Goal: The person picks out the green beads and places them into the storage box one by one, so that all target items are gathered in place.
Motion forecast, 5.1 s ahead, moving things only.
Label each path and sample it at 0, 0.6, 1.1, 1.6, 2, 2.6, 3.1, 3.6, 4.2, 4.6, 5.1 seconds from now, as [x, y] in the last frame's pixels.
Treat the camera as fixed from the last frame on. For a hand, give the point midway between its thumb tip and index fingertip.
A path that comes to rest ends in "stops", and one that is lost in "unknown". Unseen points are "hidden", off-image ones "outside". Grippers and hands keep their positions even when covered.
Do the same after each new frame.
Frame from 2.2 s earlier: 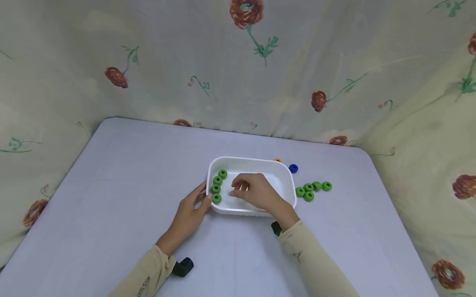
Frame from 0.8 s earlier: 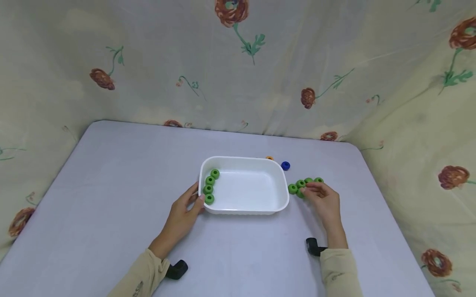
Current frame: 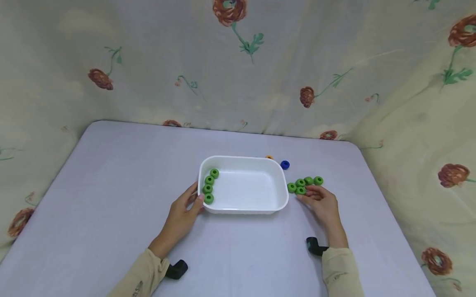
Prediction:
green bead: [300, 191] [301, 191] [301, 191] [302, 191] [302, 190] [299, 178] [279, 173] [254, 178] [235, 186] [224, 193] [221, 198]
right hand: [303, 189] [302, 189] [302, 188] [302, 188] [303, 187] [302, 176] [282, 171] [258, 178] [240, 186] [230, 193] [226, 196]

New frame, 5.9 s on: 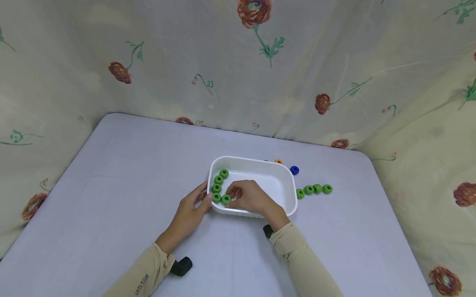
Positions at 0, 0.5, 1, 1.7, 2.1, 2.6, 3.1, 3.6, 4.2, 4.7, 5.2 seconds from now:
right hand: [232, 198] [233, 196] [264, 183] [318, 179] [328, 185] [331, 188] [330, 187] stops

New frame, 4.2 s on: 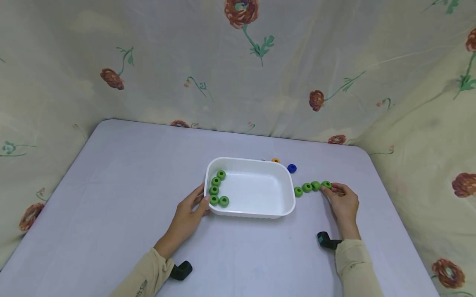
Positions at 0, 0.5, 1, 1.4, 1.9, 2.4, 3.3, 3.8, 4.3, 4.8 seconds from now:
green bead: [326, 185] [326, 185] [325, 184] [326, 182] [320, 172] [302, 162] [247, 178] [233, 188] [228, 191] [224, 191]
right hand: [326, 183] [327, 183] [325, 182] [326, 179] [321, 170] [303, 161] [252, 176] [239, 186] [236, 189] [233, 188]

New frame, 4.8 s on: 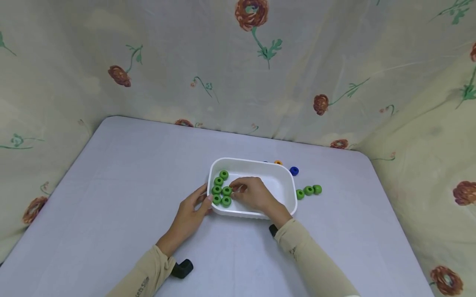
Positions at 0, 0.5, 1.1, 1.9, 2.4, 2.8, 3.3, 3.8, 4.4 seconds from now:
right hand: [236, 189] [236, 189] [253, 180] [301, 172] [317, 179] [318, 182] [324, 184] [322, 185] [320, 188]

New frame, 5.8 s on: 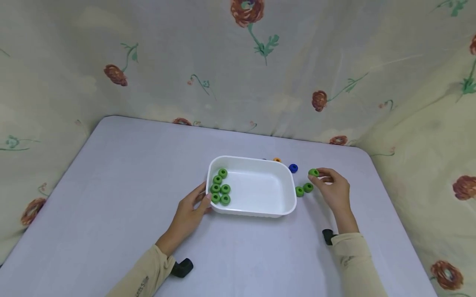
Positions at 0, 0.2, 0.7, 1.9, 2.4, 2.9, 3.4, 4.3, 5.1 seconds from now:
green bead: [314, 173] [309, 168] [286, 168] [235, 183] [232, 183] [227, 180] stops
right hand: [314, 171] [310, 167] [288, 166] [240, 182] [239, 180] [237, 178] [235, 177] [272, 171] [310, 172]

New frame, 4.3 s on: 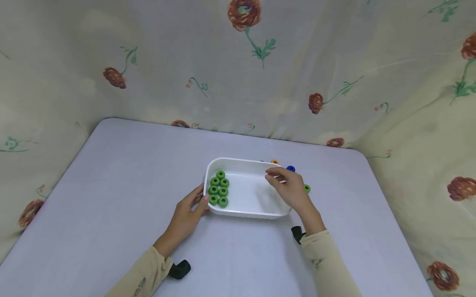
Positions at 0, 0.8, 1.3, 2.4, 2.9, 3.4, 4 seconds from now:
right hand: [269, 173] [307, 174] [312, 182] [306, 185] stops

